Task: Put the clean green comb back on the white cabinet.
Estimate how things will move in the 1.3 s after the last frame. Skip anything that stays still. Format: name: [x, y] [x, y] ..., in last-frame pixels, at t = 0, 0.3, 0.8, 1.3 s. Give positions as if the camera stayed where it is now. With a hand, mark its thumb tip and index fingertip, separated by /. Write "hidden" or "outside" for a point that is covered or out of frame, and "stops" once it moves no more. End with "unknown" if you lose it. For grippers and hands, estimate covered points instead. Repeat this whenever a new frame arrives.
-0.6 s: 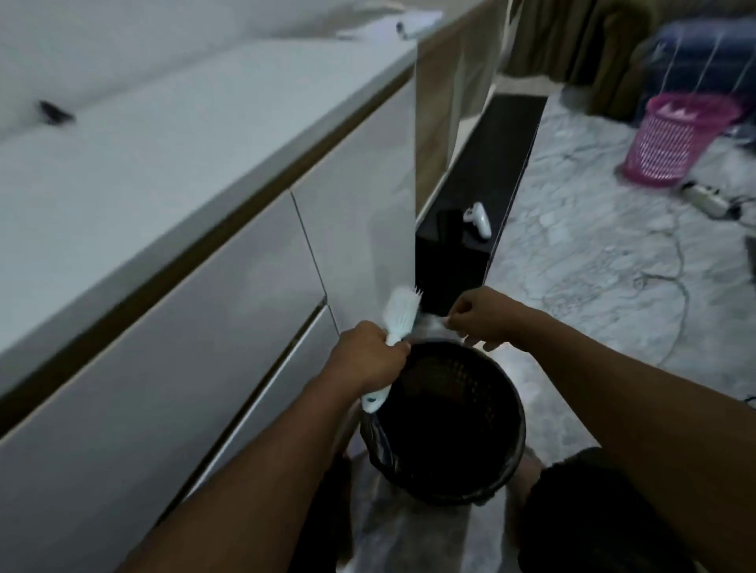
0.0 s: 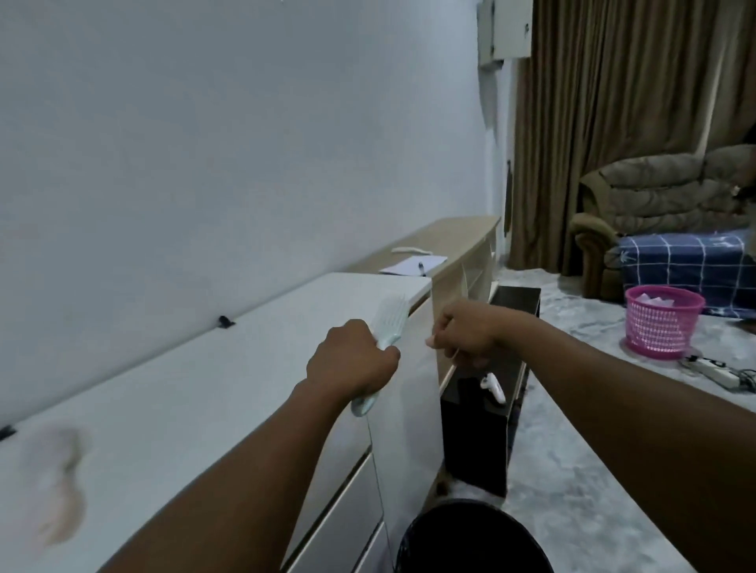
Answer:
pale green hairbrush comb: [380, 347] [234, 349] [110, 426] [130, 438]
left hand: [392, 347]/[371, 346] [242, 342]/[224, 342] [120, 420]/[106, 421] [141, 425]/[124, 427]
right hand: [425, 339]/[437, 343] [310, 318]/[324, 316] [155, 382]/[173, 377] [169, 390]/[187, 385]

